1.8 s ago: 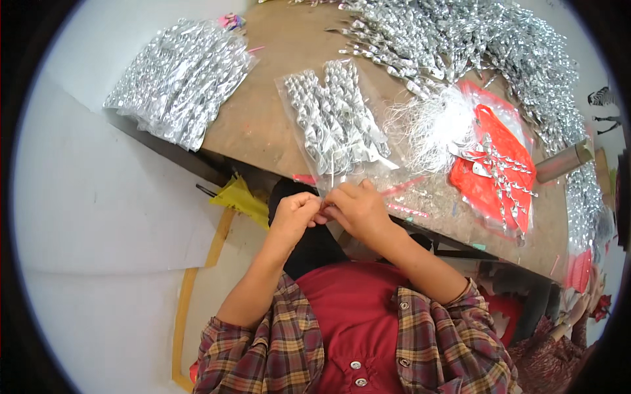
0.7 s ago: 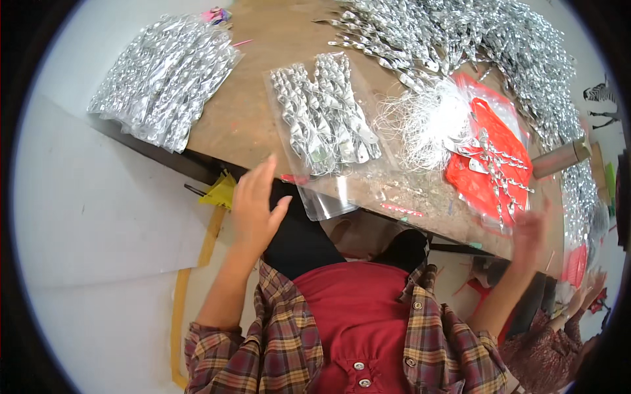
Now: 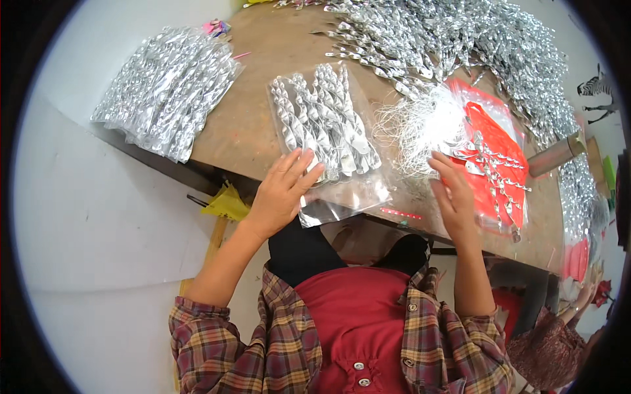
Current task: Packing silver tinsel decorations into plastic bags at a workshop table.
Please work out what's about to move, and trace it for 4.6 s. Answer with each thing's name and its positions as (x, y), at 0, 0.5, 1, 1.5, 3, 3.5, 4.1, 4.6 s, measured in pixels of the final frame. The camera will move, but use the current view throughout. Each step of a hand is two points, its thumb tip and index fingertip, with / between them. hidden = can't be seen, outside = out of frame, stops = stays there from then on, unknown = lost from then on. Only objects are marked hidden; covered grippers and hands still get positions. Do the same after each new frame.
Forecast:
clear plastic bag of silver tinsel spirals: (324, 130) (326, 129) (321, 139) (321, 137) (324, 129) (322, 131) (300, 131) (266, 139)
thin red adhesive backing strip: hidden hidden (405, 183) (375, 160) (385, 152) stops
left hand: (306, 195)/(320, 165) (301, 189)/(312, 170) (302, 220)/(315, 202) (290, 193)/(298, 187) (321, 199)/(316, 166) (278, 189)/(268, 179) (253, 158)/(235, 159) (238, 183)/(243, 177)
right hand: (438, 181)/(439, 157) (417, 191)/(406, 163) (384, 202)/(366, 192) (377, 177)/(372, 179) (340, 210)/(344, 167) (376, 185)/(378, 161) (362, 205)/(361, 177) (369, 198)/(364, 181)

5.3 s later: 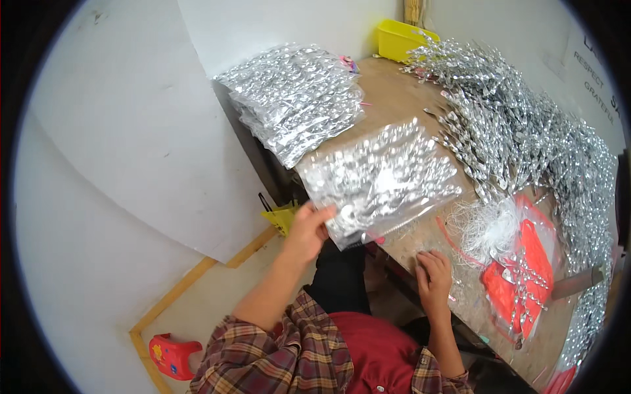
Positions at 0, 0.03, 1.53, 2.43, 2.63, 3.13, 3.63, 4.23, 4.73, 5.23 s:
clear plastic bag of silver tinsel spirals: (381, 181) (381, 173) (293, 80) (288, 88) stops
thin red adhesive backing strip: (450, 241) (450, 241) (450, 241) (450, 241) (464, 253) (461, 256) hidden hidden hidden hidden
left hand: (332, 210)/(334, 199) (328, 199)/(331, 188) (256, 71)/(254, 68) (438, 206)/(449, 201) (446, 242)/(455, 237) (442, 239)/(443, 236) (240, 273)/(240, 273) (393, 199)/(396, 190) (488, 150)/(494, 141) (492, 147)/(489, 132)
right hand: (421, 268)/(421, 258) (422, 268)/(422, 258) (424, 268)/(423, 262) (413, 295)/(415, 288) (413, 317)/(414, 311) (422, 322)/(422, 316) (413, 318)/(411, 312) (469, 293)/(470, 286) (449, 301)/(452, 292) (441, 308)/(449, 295)

